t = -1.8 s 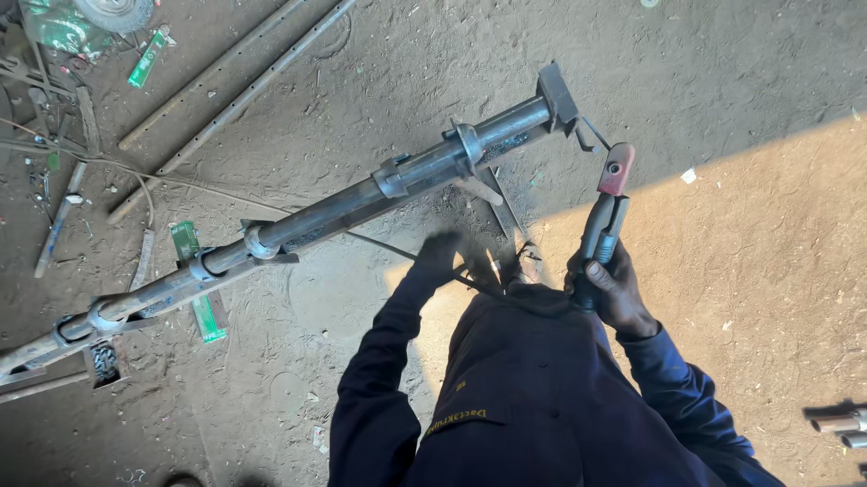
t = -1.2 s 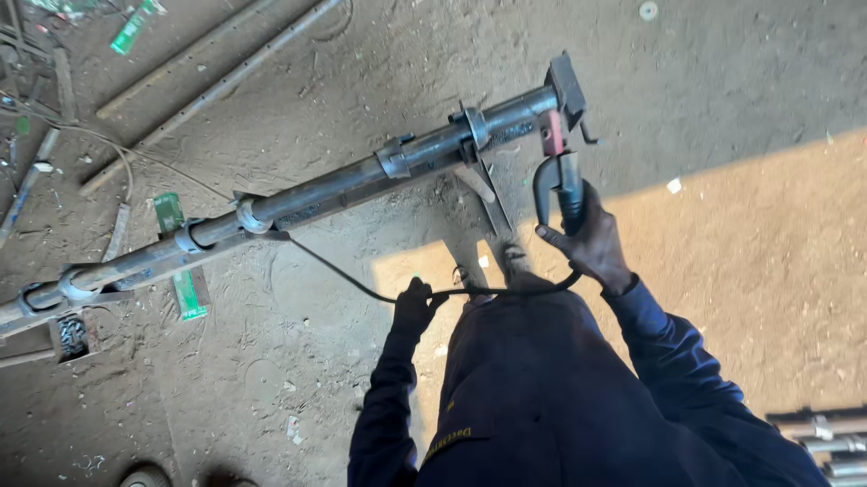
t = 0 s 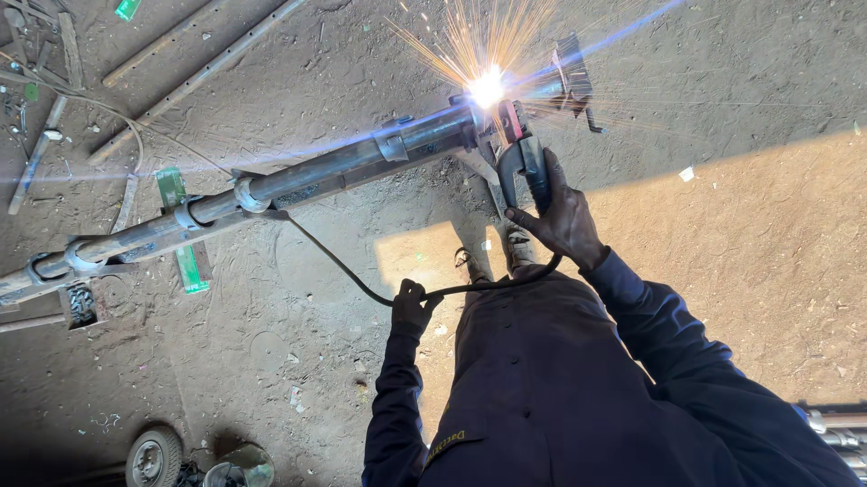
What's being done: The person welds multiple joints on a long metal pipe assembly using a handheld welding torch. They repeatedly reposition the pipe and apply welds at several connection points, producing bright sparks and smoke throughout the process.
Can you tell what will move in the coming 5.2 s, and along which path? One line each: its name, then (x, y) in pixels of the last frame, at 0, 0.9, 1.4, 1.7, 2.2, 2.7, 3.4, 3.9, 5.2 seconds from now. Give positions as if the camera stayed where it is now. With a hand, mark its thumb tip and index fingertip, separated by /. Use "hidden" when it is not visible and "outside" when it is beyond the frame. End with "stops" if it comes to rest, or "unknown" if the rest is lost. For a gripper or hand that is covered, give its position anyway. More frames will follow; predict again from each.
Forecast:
red-tipped welding electrode holder: (527, 157) (522, 161) (520, 160) (521, 160) (544, 162) (573, 182) (566, 82) (545, 74) (537, 76)
black welding cable: (454, 289) (451, 292) (450, 290) (449, 289) (447, 287) (448, 284) (497, 246) (523, 230) (520, 225)
short welding electrode stub: hidden hidden hidden hidden hidden (580, 126) (502, 63) hidden hidden
left hand: (443, 296)/(423, 296) (443, 298)/(423, 298) (442, 298)/(422, 297) (442, 297)/(421, 295) (439, 292)/(419, 291) (439, 288)/(419, 284) (491, 261)/(465, 254) (520, 252)/(493, 242) (525, 242)/(497, 236)
right hand: (507, 213)/(554, 147) (505, 217)/(547, 151) (503, 215)/(543, 149) (504, 216)/(542, 150) (520, 220)/(562, 158) (543, 236)/(594, 180) (586, 132)/(574, 72) (563, 97)/(546, 70) (557, 85)/(535, 75)

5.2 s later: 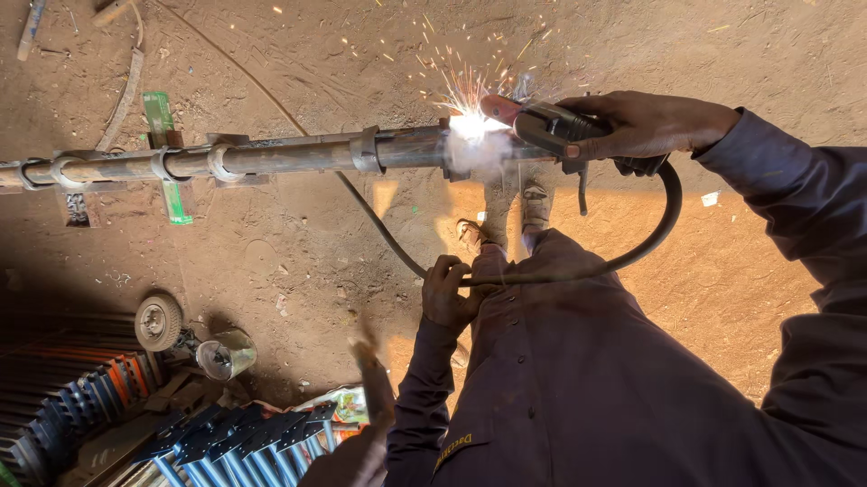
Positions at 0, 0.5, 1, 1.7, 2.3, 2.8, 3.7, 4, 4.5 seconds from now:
red-tipped welding electrode holder: (553, 127) (561, 138) (564, 208) (445, 243) (327, 180) (246, 200) (232, 237) (281, 253) (311, 251)
black welding cable: (488, 280) (475, 285) (412, 267) (368, 275) (297, 216) (230, 229) (213, 231) (250, 238) (258, 222)
long steel pipe with collars: (271, 158) (271, 158) (271, 158) (303, 157) (157, 172) stops
short welding electrode stub: hidden hidden (578, 117) (390, 116) (290, 116) (222, 140) (218, 180) (280, 194) (339, 208)
left hand: (495, 285)/(469, 272) (488, 291)/(467, 276) (413, 252)/(401, 239) (415, 161)/(406, 122) (177, 212)/(159, 212) (81, 228)/(72, 227) (80, 191)/(69, 187) (95, 188)/(81, 182) (42, 164)/(64, 172)
right hand: (567, 156)/(556, 116) (577, 170)/(565, 130) (528, 247)/(533, 219) (415, 272)/(424, 252) (331, 213)/(327, 213) (253, 233)/(250, 231) (234, 264)/(234, 265) (271, 277)/(272, 270) (287, 267)/(299, 260)

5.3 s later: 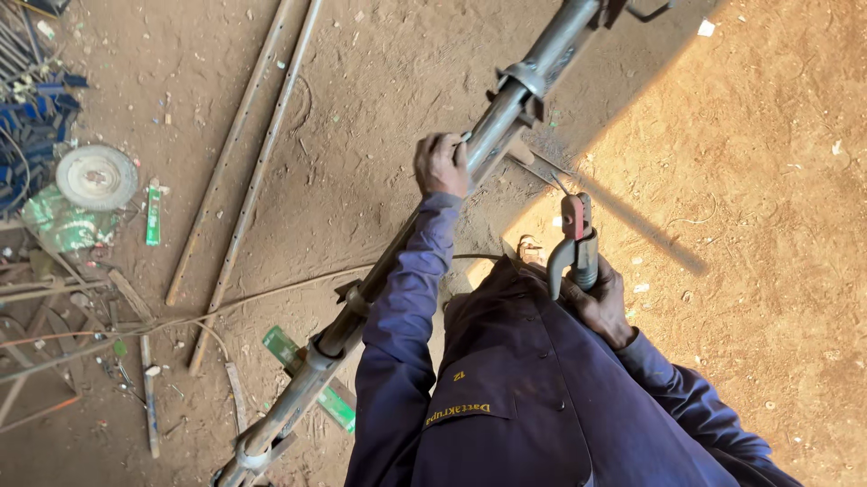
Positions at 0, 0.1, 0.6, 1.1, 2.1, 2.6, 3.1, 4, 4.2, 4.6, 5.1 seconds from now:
red-tipped welding electrode holder: (578, 246) (583, 242) (563, 229) (513, 205) (495, 195) (510, 193) (503, 192) (499, 190) stops
black welding cable: (481, 256) (485, 254) (475, 259) (455, 281) (452, 284) (457, 286) (458, 288) stops
long steel pipe with collars: (352, 322) (352, 322) (352, 322) (334, 331) (327, 334) (330, 332) (332, 331) (321, 334) stops
short welding electrode stub: (559, 183) (565, 180) (544, 167) (493, 143) hidden hidden hidden hidden hidden hidden hidden
left hand: (463, 144)/(459, 143) (460, 145)/(456, 146) (465, 147)/(453, 140) (429, 209)/(412, 195) (430, 205)/(418, 202) (430, 207)/(419, 204) (431, 205)/(420, 200) (432, 203)/(418, 201) (433, 199)/(418, 192) stops
right hand: (563, 283)/(567, 266) (567, 279)/(571, 261) (553, 269)/(559, 255) (508, 252)/(523, 223) (493, 239)/(511, 210) (501, 239)/(520, 209) (497, 236)/(512, 210) (494, 230)/(503, 211) stops

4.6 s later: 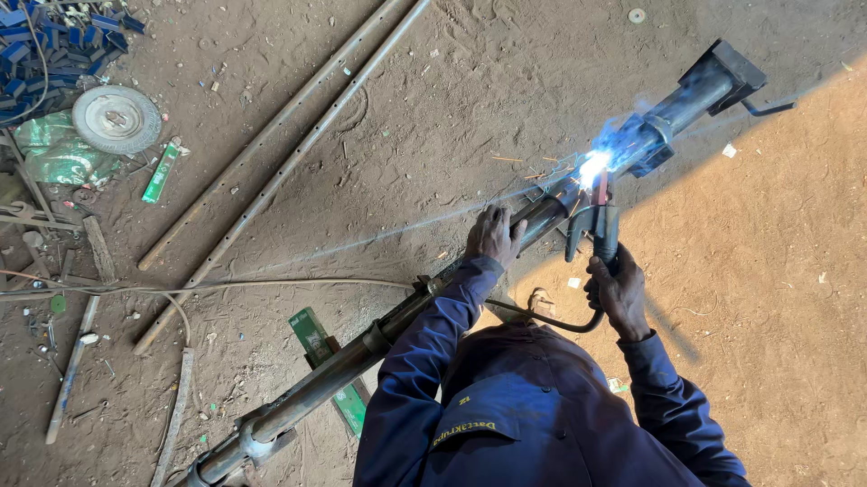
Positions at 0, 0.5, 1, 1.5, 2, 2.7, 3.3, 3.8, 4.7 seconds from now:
red-tipped welding electrode holder: (604, 222) (603, 220) (600, 218) (600, 218) (598, 219) (597, 217) (595, 214) (637, 244) (677, 283)
black welding cable: (528, 314) (527, 313) (525, 311) (525, 311) (525, 312) (524, 311) (522, 309) (537, 296) (568, 312)
long steel pipe with collars: (396, 322) (394, 323) (392, 322) (392, 322) (391, 323) (392, 323) (389, 322) (398, 315) (419, 315)
left hand: (528, 217)/(509, 206) (525, 220)/(507, 207) (525, 218)/(507, 207) (525, 220)/(507, 205) (525, 220)/(507, 209) (526, 218)/(508, 211) (520, 218)/(503, 213) (508, 224)/(494, 220) (566, 209)/(539, 166)
right hand: (593, 258)/(600, 245) (593, 257)/(599, 247) (590, 255)/(597, 243) (588, 255)/(596, 245) (588, 255)/(596, 243) (587, 255)/(595, 242) (586, 253)/(595, 238) (618, 272)/(619, 267) (656, 311)/(654, 302)

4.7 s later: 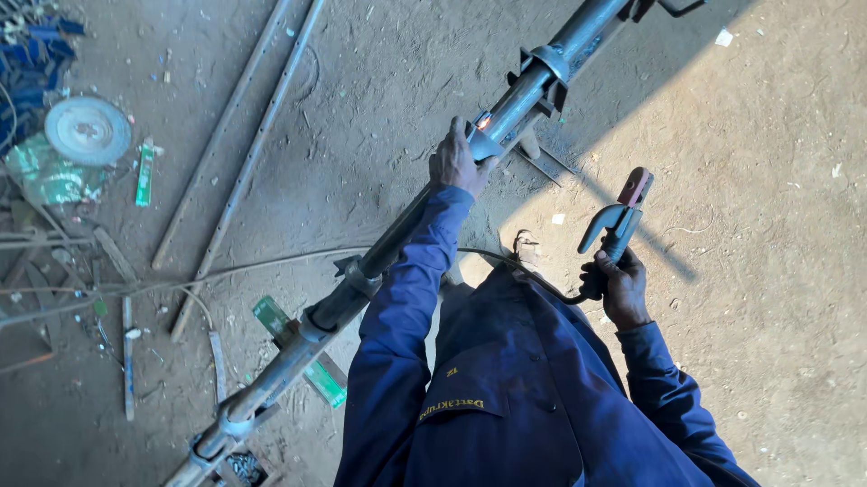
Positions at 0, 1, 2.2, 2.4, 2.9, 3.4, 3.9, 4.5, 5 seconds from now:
red-tipped welding electrode holder: (623, 222) (503, 255) (501, 311) (501, 306) (518, 286) (523, 278) (525, 288) (519, 266) (524, 274)
black welding cable: (515, 266) (432, 315) (440, 337) (443, 335) (464, 319) (490, 316) (491, 310) (483, 277) (484, 288)
long steel pipe with collars: (345, 300) (275, 372) stops
long welding electrode rod: hidden hidden hidden hidden (380, 412) outside (468, 414) (476, 347) (472, 323)
left hand: (493, 162)/(455, 120) (356, 406)/(349, 412) (346, 380)/(342, 387) (347, 383)/(344, 391) (400, 440)/(402, 443) outside (430, 370)/(428, 360) (476, 319)/(478, 324) (462, 294)/(469, 302)
right hand: (601, 255)/(602, 245) (507, 279)/(509, 270) (510, 348)/(518, 320) (514, 342)/(520, 317) (535, 320)/(537, 294) (544, 305)/(530, 286) (539, 316)/(536, 295) (529, 292)/(537, 272) (533, 297)/(543, 279)

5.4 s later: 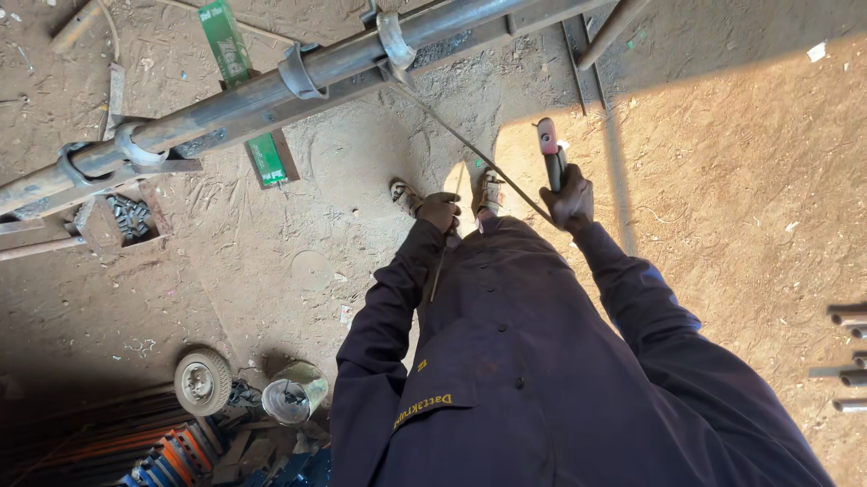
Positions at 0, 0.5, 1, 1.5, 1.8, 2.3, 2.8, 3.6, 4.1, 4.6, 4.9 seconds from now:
red-tipped welding electrode holder: (551, 156) (556, 141) (535, 160) (616, 157) (684, 174) (647, 215) (580, 197) (542, 183) (545, 174) (589, 176) (650, 214)
black welding cable: (488, 162) (492, 152) (496, 169) (554, 194) (570, 201) (555, 207) (521, 183) (483, 171) (465, 152) (478, 178) (495, 208)
long steel pipe with collars: (196, 118) (196, 118) (196, 118) (196, 118) (196, 118) (196, 118) (196, 118) (196, 118) (196, 118) (196, 118) (224, 111)
long welding electrode rod: (447, 233) (457, 196) (480, 157) (550, 128) (601, 108) (478, 165) (453, 149) (397, 145) (411, 118) (496, 13) (576, 29)
left hand: (457, 202)/(464, 194) (470, 184)/(470, 179) (479, 163)/(482, 149) (545, 143)/(555, 119) (581, 122)/(590, 111) (467, 167)/(476, 164) (475, 168)/(490, 139) (438, 161)/(450, 135) (445, 197)/(441, 162) (438, 179)/(439, 145) (390, 99)/(372, 56)
right hand: (543, 187)/(561, 177) (546, 172)/(566, 163) (533, 191)/(549, 176) (596, 182)/(622, 171) (638, 193)/(669, 191) (611, 231)/(629, 223) (563, 240)/(565, 211) (544, 223)/(544, 193) (536, 226)/(547, 167) (558, 230)/(594, 163) (607, 260)/(648, 202)

